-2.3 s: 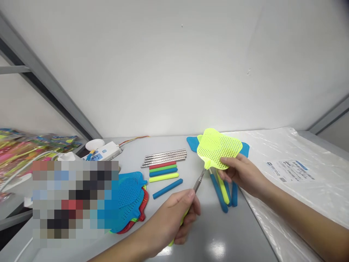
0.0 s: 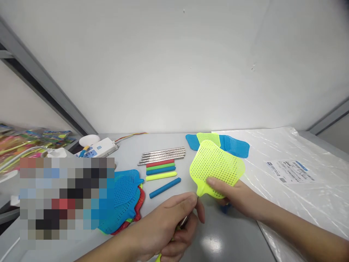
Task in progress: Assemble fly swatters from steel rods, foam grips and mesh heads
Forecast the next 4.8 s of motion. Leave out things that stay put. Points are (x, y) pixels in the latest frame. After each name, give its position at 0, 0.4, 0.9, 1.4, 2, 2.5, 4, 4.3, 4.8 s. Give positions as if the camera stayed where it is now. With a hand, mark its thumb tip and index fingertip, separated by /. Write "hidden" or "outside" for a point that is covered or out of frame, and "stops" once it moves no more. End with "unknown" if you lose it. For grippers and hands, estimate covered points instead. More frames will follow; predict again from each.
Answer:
lime green mesh swatter head: hidden (241, 134) (251, 134) (285, 106) (278, 107) (299, 96) outside outside hidden
steel rod with lime green grip: (181, 224) (193, 199) (197, 203) (201, 191) (203, 189) (206, 184) (226, 168) (231, 171) (247, 157)
left hand: (196, 196)/(202, 220) (193, 193)/(192, 216) (195, 198)/(195, 221) (192, 196)/(191, 219) (194, 196)/(188, 222) (193, 193)/(185, 218) (189, 192)/(177, 217) (196, 207)/(191, 225) (192, 199)/(181, 220)

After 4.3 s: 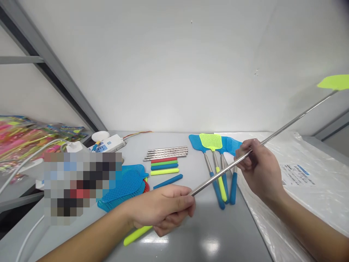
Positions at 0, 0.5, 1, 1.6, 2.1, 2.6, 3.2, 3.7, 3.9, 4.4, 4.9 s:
lime green mesh swatter head: (337, 82) hidden hidden outside outside (346, 87) (323, 86) (312, 108) (304, 112) (288, 124) (260, 134)
steel rod with lime green grip: (229, 167) (244, 155) (253, 152) (248, 147) (266, 146) (247, 148) (237, 154) (232, 163) (227, 168) (218, 171) (205, 178)
left hand: (195, 198)/(190, 213) (192, 190)/(181, 209) (190, 189)/(185, 209) (189, 182)/(189, 202) (189, 184)/(191, 201) (189, 181)/(190, 197) (192, 186)/(195, 205) (191, 188)/(194, 206) (193, 189)/(196, 207) (189, 184)/(192, 204) (191, 184)/(191, 203)
right hand: (246, 144)/(239, 152) (240, 151)/(231, 161) (257, 140)/(250, 150) (227, 153)/(215, 163) (239, 151)/(218, 151) (248, 140)/(231, 143) (237, 148)/(215, 149) (254, 143)/(236, 147) (235, 156)/(214, 160) (271, 128)/(253, 130) (246, 142)/(229, 139)

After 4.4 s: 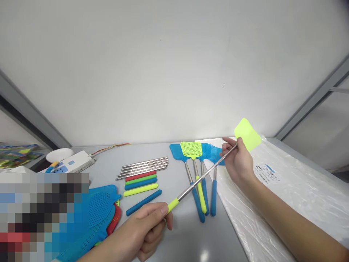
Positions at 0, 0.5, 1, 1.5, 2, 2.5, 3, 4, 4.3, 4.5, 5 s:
lime green mesh swatter head: (248, 135) (226, 146) (213, 159) (208, 156) (226, 142) (211, 150) (205, 150) (202, 155) stops
steel rod with lime green grip: (194, 185) (178, 196) (173, 203) (174, 204) (218, 183) (211, 186) (210, 186) (206, 215) stops
blue foam grip: (144, 202) (144, 202) (144, 202) (144, 202) (144, 202) (144, 202) (144, 202) hidden hidden hidden (166, 214)
telescopic steel rod: hidden hidden hidden hidden hidden hidden hidden (133, 170) (136, 169) (137, 164) (176, 158)
left hand: (167, 203)/(170, 227) (168, 203)/(168, 226) (168, 206)/(167, 229) (171, 213)/(172, 229) (173, 216)/(175, 232) (174, 216)/(175, 232) (175, 217)/(175, 232) (155, 209)/(153, 207) (159, 213)/(154, 211) (159, 220)/(158, 221) (160, 222)/(168, 215)
right hand: (240, 136)/(226, 138) (220, 151)/(205, 149) (220, 150)/(214, 146) (212, 150)/(208, 146) (227, 137)/(228, 140) (218, 144)/(223, 149) (206, 156)/(203, 150) (145, 179)/(147, 182) (140, 165)/(143, 166) (140, 162)/(143, 163) (175, 155)/(173, 157)

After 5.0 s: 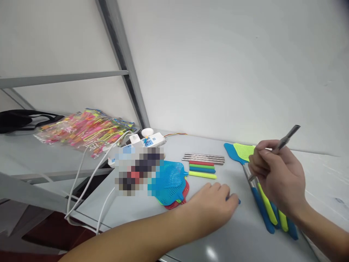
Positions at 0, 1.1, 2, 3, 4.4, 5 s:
blue foam grip: (232, 199) (237, 198) (235, 202) (242, 205) hidden (221, 194)
telescopic steel rod: (274, 152) (307, 164) (300, 169) (271, 185) (258, 190) (224, 172)
left hand: (225, 204)/(232, 201) (248, 204)/(241, 207) (252, 210)/(247, 207) (251, 215)/(248, 212) (246, 212)/(253, 212) (232, 194)/(235, 188)
right hand: (260, 150)/(259, 150) (276, 162)/(282, 168) (279, 162)/(282, 169) (270, 165)/(276, 197) (249, 183)/(255, 209) (239, 150)/(227, 160)

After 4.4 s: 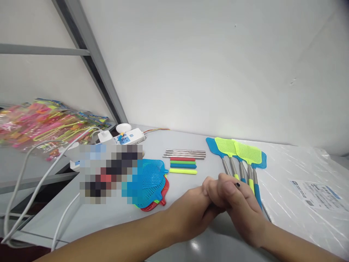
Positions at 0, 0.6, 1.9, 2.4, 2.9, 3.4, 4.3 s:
blue foam grip: hidden (199, 192) (197, 204) (205, 198) (207, 197) (199, 205) (181, 224)
telescopic steel rod: (232, 186) (202, 168) (211, 184) (217, 186) (217, 186) (215, 188) (225, 178)
blue mesh swatter head: (147, 176) (147, 176) (235, 139) (248, 148) (247, 152) (242, 156) (271, 139)
left hand: (221, 207)/(227, 206) (208, 192)/(212, 185) (213, 195)/(209, 209) (221, 194)/(217, 209) (223, 193)/(218, 209) (222, 193)/(215, 209) (215, 186)/(215, 207)
right hand: (223, 181)/(228, 206) (215, 148)/(203, 157) (243, 130)/(236, 134) (264, 148)/(253, 148) (261, 152)/(253, 152) (251, 155)/(247, 159) (253, 145)/(244, 152)

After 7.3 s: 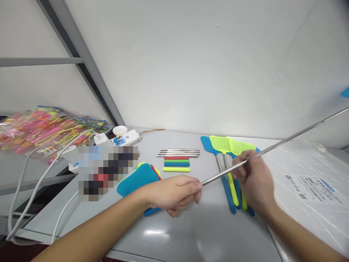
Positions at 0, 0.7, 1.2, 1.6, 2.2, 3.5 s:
blue foam grip: (153, 211) (152, 210) (158, 214) (155, 207) (160, 215) hidden
telescopic steel rod: (259, 154) (259, 159) (268, 163) (263, 167) (251, 173) (221, 181)
blue mesh swatter head: (346, 92) hidden hidden hidden (326, 123) (287, 152)
left hand: (203, 185)/(197, 202) (205, 191)/(196, 205) (207, 195)/(193, 213) (207, 193)/(195, 210) (208, 195)/(198, 213) (208, 191)/(199, 207)

